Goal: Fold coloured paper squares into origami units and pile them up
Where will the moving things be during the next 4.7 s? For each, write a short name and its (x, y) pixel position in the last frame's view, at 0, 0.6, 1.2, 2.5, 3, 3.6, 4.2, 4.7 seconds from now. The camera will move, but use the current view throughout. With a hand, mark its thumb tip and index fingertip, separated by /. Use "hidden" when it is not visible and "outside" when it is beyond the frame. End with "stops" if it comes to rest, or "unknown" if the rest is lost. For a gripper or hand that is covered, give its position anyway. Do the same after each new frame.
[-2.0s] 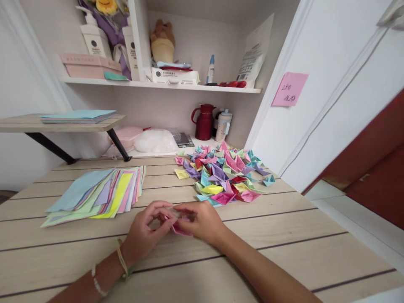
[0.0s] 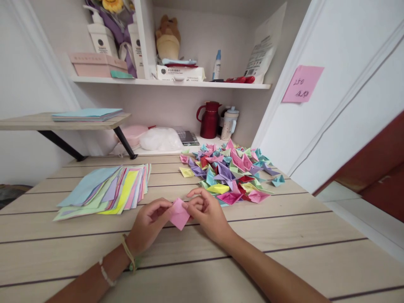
pink origami paper: (179, 215) (178, 209) (177, 201) (178, 207) (182, 211) (181, 214) (183, 209) (182, 210)
left hand: (174, 210)/(176, 210) (176, 215)/(179, 207) (171, 207)/(173, 195) (173, 207)/(173, 198) (175, 212)/(177, 201) (172, 212)/(177, 207) (176, 214)/(179, 207) (176, 215)/(173, 209)
right hand: (185, 205)/(186, 201) (182, 214)/(178, 205) (187, 204)/(190, 188) (183, 211)/(184, 199) (188, 207)/(186, 197) (187, 211)/(184, 208) (190, 211)/(187, 212) (183, 218)/(186, 218)

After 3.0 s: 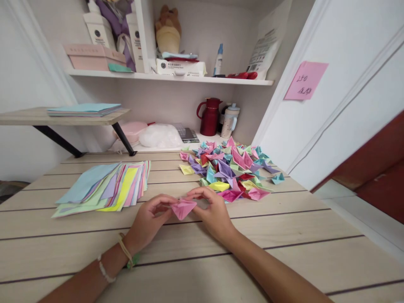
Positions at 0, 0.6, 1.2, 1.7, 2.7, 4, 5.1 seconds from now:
left hand: (176, 209)/(177, 198) (172, 209)/(177, 204) (176, 212)/(179, 205) (176, 212)/(173, 206) (177, 207)/(181, 208) (179, 214)/(183, 205) (178, 213)/(180, 211)
right hand: (189, 204)/(187, 195) (188, 209)/(185, 206) (190, 208)/(187, 210) (184, 216)/(187, 215) (185, 213)/(181, 214) (184, 212)/(189, 207) (189, 215)/(178, 205)

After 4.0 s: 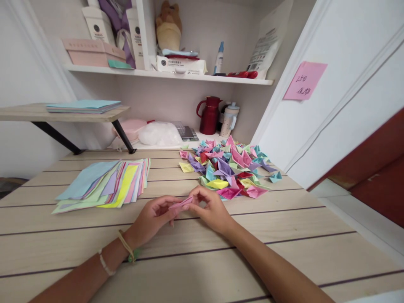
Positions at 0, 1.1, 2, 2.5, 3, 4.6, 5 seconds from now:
pink origami paper: (180, 205) (179, 210) (180, 210) (179, 215) (179, 210) (221, 162) (223, 163)
light blue origami paper: (88, 178) (88, 178) (88, 178) (88, 178) (88, 178) (91, 175) (110, 173)
left hand: (178, 210)/(183, 202) (178, 210)/(180, 208) (176, 207)/(181, 211) (174, 201)/(175, 209) (179, 207)/(180, 205) (102, 187)/(100, 193) (130, 183)/(129, 176)
right hand: (184, 208)/(188, 204) (188, 212)/(177, 201) (183, 210)/(182, 208) (185, 217)/(183, 216) (184, 209)/(183, 210) (216, 177)/(216, 165) (207, 185)/(209, 166)

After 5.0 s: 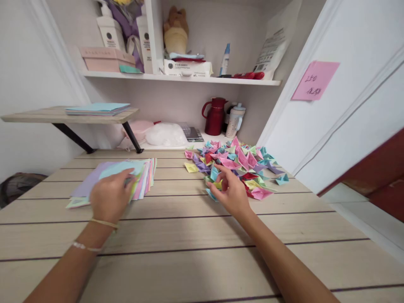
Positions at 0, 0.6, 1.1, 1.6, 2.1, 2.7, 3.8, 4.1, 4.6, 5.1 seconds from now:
light blue origami paper: (121, 171) (187, 178) (179, 180) (177, 184) (184, 184) (183, 185) (188, 201) (189, 204) (188, 204) (187, 209)
left hand: (138, 181)/(137, 175) (174, 197)/(158, 175) (182, 208)/(180, 191) (177, 201)/(175, 200) (179, 200)/(173, 190) (180, 205)/(178, 186) (182, 206)/(180, 206) (182, 208)/(179, 209) (180, 206)/(179, 205) (178, 197)/(181, 196)
right hand: (211, 185)/(213, 167) (207, 182)/(208, 187) (199, 190)/(204, 169) (191, 208)/(187, 199) (191, 201)/(189, 196) (192, 202)/(190, 196) (193, 204)/(193, 198) (194, 198)/(193, 202) (193, 199)/(190, 201) (198, 205)/(184, 197)

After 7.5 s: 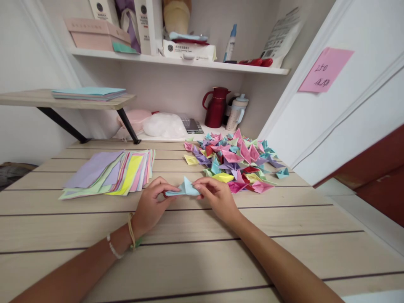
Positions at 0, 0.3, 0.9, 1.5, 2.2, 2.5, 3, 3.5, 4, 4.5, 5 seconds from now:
light blue origami paper: (185, 189) (181, 189) (183, 188) (185, 193) (189, 199) (188, 200) (182, 201) (186, 195) (183, 198) (184, 195) (183, 193)
left hand: (177, 195)/(179, 192) (178, 195)/(179, 189) (180, 195)/(181, 193) (181, 197)/(181, 197) (182, 199)/(185, 199) (181, 195)/(184, 188) (179, 192)/(176, 190) (180, 195)/(182, 196) (179, 194)/(182, 188) (180, 196)/(181, 193) (182, 198)/(181, 193)
right hand: (197, 186)/(193, 186) (195, 192)/(188, 187) (192, 194)/(188, 191) (192, 192)/(188, 195) (193, 198)/(187, 191) (197, 195)/(187, 194) (189, 203)/(188, 200) (193, 190)/(191, 191) (187, 202)/(184, 188) (186, 204)/(182, 190) (189, 199)/(188, 186)

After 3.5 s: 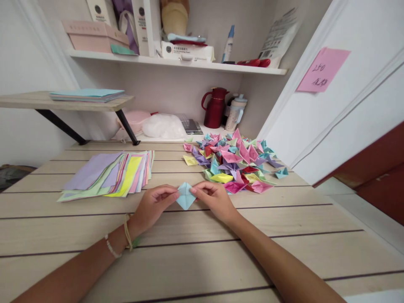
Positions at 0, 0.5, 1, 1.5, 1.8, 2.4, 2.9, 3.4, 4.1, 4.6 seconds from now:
left hand: (179, 196)/(181, 197) (178, 195)/(181, 189) (179, 197)/(180, 194) (181, 199)/(180, 194) (182, 201)/(185, 187) (181, 201)/(186, 199) (183, 202)/(184, 194) (180, 198)/(184, 195) stops
right hand: (192, 191)/(190, 192) (186, 203)/(183, 189) (185, 205)/(181, 191) (188, 200)/(187, 187) (190, 195)/(193, 179) (186, 202)/(187, 185) (189, 204)/(194, 193) (190, 198)/(186, 194) (194, 201)/(181, 194) (189, 201)/(182, 194)

